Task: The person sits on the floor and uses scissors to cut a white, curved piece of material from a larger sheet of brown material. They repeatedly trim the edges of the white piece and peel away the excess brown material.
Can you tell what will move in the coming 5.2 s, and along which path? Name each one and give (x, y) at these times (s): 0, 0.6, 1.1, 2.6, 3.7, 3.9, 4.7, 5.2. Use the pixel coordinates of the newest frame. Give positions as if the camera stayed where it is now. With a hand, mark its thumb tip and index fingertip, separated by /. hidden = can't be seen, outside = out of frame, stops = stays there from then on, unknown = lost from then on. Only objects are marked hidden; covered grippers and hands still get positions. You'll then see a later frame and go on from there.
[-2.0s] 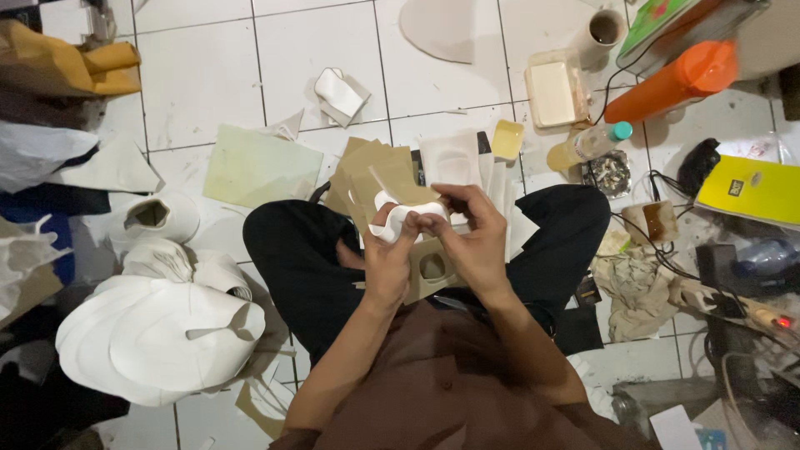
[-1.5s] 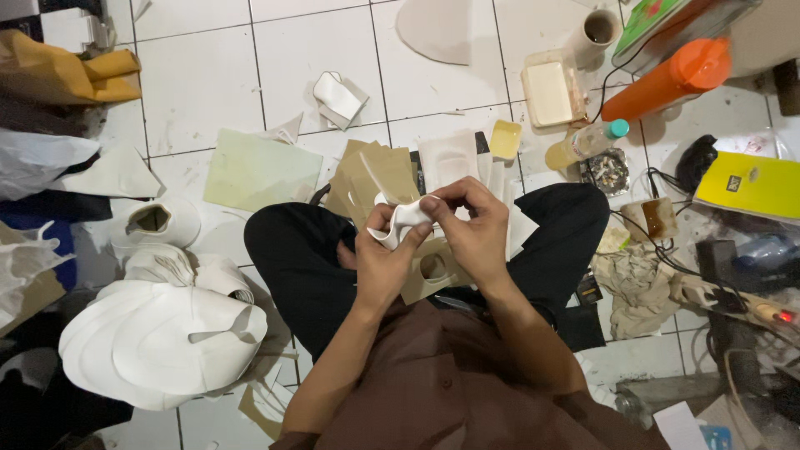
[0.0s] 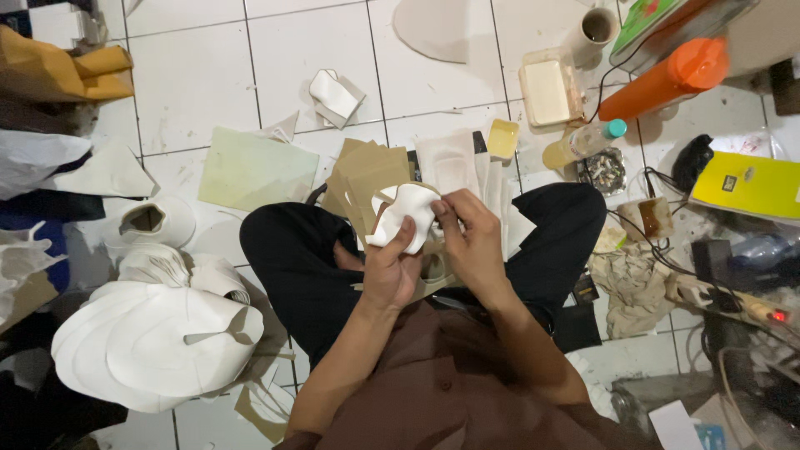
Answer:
white curved shoe tongue piece: (405, 215) (410, 213) (409, 223) (398, 214) (388, 207) (382, 199) (328, 58) (334, 75)
left hand: (411, 212)/(406, 199) (407, 212)/(388, 196) (408, 210)/(412, 210) (417, 220)/(404, 209) (412, 218)/(400, 192) (398, 209)/(390, 209) (349, 98)/(328, 81) (396, 201)/(374, 167)
right hand: (436, 200)/(434, 214) (444, 202)/(452, 202) (432, 211)/(447, 203) (424, 208)/(432, 204) (415, 199)/(422, 195) (407, 203)/(415, 166) (459, 159)/(467, 141) (461, 278)/(472, 253)

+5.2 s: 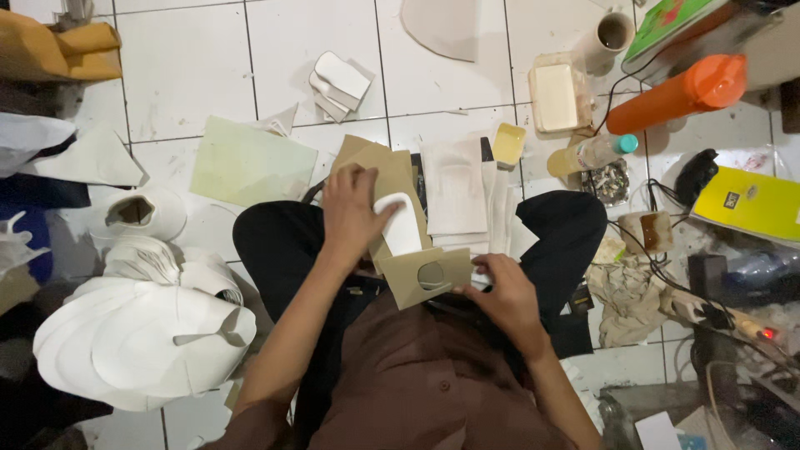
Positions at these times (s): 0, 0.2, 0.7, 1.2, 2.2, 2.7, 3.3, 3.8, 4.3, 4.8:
white curved piece with brown backing sheet: (388, 181) (387, 189) (324, 156) (375, 160) (437, 194) (450, 206) (376, 292) (439, 244) (376, 219) (384, 216)
large black scissors: (469, 312) (479, 317) (497, 325) (491, 332) (470, 323) (469, 322) (541, 306) (615, 277) (446, 329) (448, 325)
left hand: (398, 208)/(376, 173) (398, 213)/(372, 183) (269, 165)/(264, 134) (357, 176)/(351, 157) (409, 219)/(397, 181) (414, 223)/(401, 179) (362, 263)/(371, 233) (434, 274)/(412, 206) (389, 227)/(375, 194) (393, 223)/(383, 202)
right hand: (460, 289)/(473, 264) (445, 277)/(448, 259) (513, 350)/(511, 324) (489, 344)/(467, 313) (467, 350)/(457, 313) (464, 343)/(459, 316) (500, 335)/(494, 264) (455, 229)/(509, 204) (448, 328)/(429, 299) (452, 348)/(445, 314)

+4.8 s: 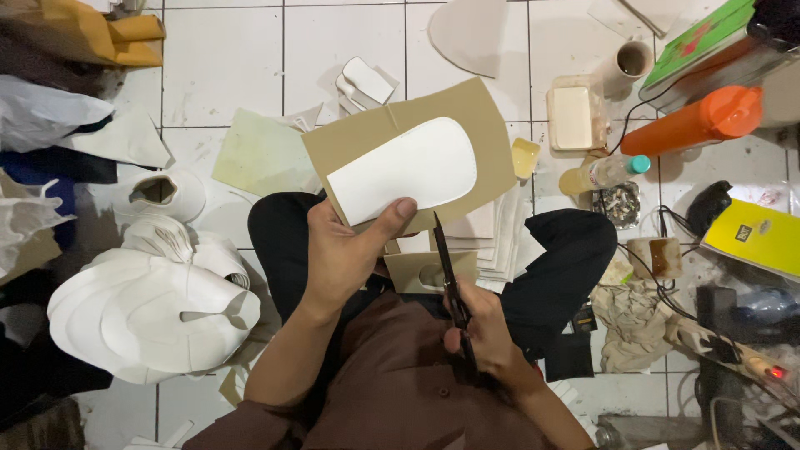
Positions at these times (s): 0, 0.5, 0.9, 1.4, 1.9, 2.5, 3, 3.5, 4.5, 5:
white curved piece with brown backing sheet: (406, 166) (397, 155) (449, 247) (413, 257) (374, 212) (419, 240) (425, 247) (422, 260) (400, 272) (415, 247)
large black scissors: (452, 291) (452, 289) (543, 246) (492, 216) (449, 290) (462, 282) (470, 283) (474, 281) (469, 305) (482, 300)
left hand: (407, 204)/(400, 185) (381, 198)/(382, 169) (411, 282)/(412, 231) (434, 279)/(428, 243) (379, 222)/(376, 186) (430, 250)/(418, 213) (432, 256)/(424, 224) (418, 246)/(405, 264) (422, 262)/(393, 268) (417, 242)/(384, 235)
right hand: (452, 337)/(448, 309) (447, 339)/(463, 315) (458, 290)/(486, 240) (445, 246)/(447, 235) (462, 338)/(427, 298) (481, 338)/(428, 300) (435, 300)/(427, 287) (459, 292)/(458, 296) (503, 376)/(478, 352) (512, 361)/(480, 344)

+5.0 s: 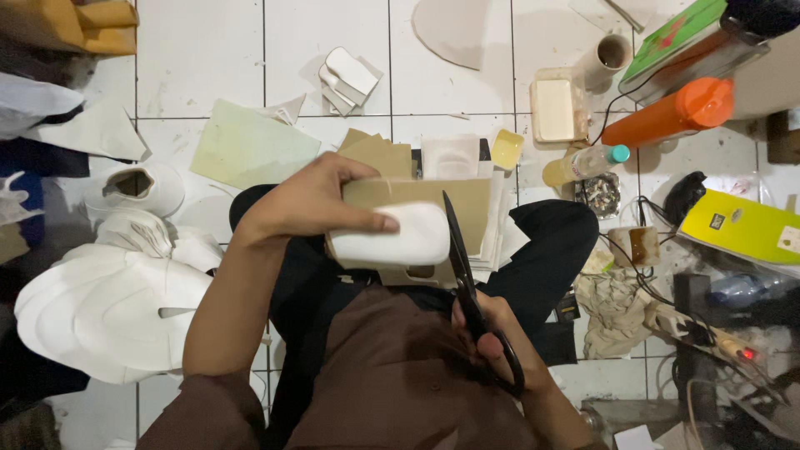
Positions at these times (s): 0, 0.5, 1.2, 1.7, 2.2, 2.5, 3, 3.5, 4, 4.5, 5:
white curved piece with brown backing sheet: (398, 233) (383, 232) (384, 248) (369, 245) (371, 250) (375, 253) (387, 253) (342, 203) (399, 220) (413, 213) (418, 216)
large black scissors: (465, 285) (458, 294) (455, 291) (463, 307) (464, 310) (465, 311) (483, 325) (468, 311) stops
left hand: (399, 228)/(367, 221) (392, 212)/(366, 222) (400, 241)/(379, 211) (391, 249)/(382, 201) (395, 257)/(374, 208) (396, 255)/(378, 208) (391, 225)/(410, 210) (341, 189)/(344, 168) (396, 241)/(383, 211) (394, 211)/(385, 200) (402, 220)/(399, 196)
right hand: (494, 342)/(464, 330) (497, 351)/(448, 327) (506, 348)/(452, 337) (503, 360)/(479, 350) (500, 361)/(480, 346) (484, 357)/(481, 350) (483, 350)/(499, 326) (430, 303)/(444, 247) (394, 257)/(389, 245) (451, 206)/(454, 203) (459, 204)/(460, 222)

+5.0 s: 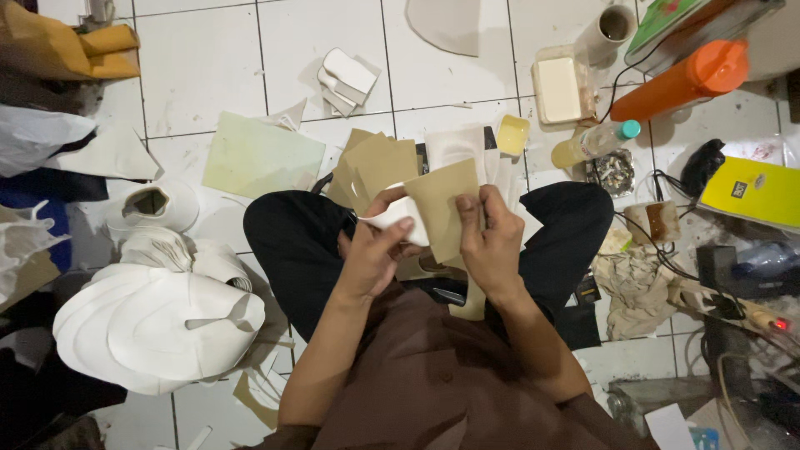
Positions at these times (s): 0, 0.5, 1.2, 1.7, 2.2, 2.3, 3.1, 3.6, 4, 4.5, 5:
white curved piece with brown backing sheet: (428, 212) (425, 229) (419, 216) (420, 235) (405, 204) (406, 204) (405, 218) (405, 226) (407, 224) (416, 220) (414, 223)
left hand: (412, 218)/(406, 194) (410, 204)/(440, 201) (415, 217)/(412, 223) (421, 238)/(418, 250) (420, 193)/(409, 184) (415, 191)/(408, 187) (429, 212)/(418, 210) (437, 223)/(414, 230) (432, 220)/(419, 225) (417, 204)/(414, 208) (408, 214)/(409, 229)
right hand: (468, 197)/(470, 215) (452, 209)/(443, 227) (451, 185)/(446, 199) (433, 194)/(430, 206) (447, 182)/(454, 152) (446, 196)/(451, 186) (475, 208)/(473, 189) (433, 223)/(432, 217) (433, 210)/(433, 216) (433, 207)/(438, 202) (435, 207)/(434, 206)

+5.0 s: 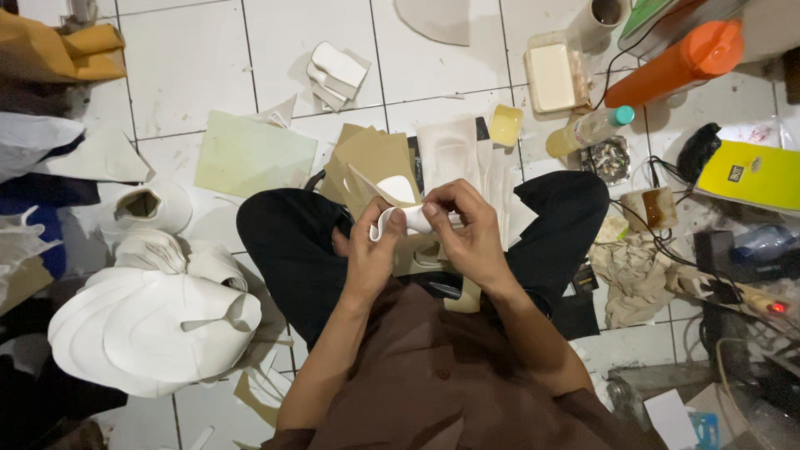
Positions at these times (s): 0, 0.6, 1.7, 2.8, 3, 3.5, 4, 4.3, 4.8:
white curved piece with brown backing sheet: (405, 219) (398, 211) (400, 211) (405, 212) (414, 217) (418, 226) (438, 240) (424, 239) (418, 246)
left hand: (399, 209)/(401, 225) (404, 203)/(403, 190) (405, 202)/(394, 198) (392, 202)/(403, 185) (405, 209)/(410, 191) (413, 211)/(413, 209) (432, 236)/(420, 224) (418, 230)/(412, 219) (406, 220)/(400, 211)
right hand: (424, 202)/(424, 200) (423, 206)/(434, 197) (429, 191)/(433, 183) (425, 205)/(437, 199) (428, 200)/(436, 197) (430, 213)/(442, 211) (447, 207)/(463, 190) (425, 226)/(439, 210) (426, 225)/(436, 214)

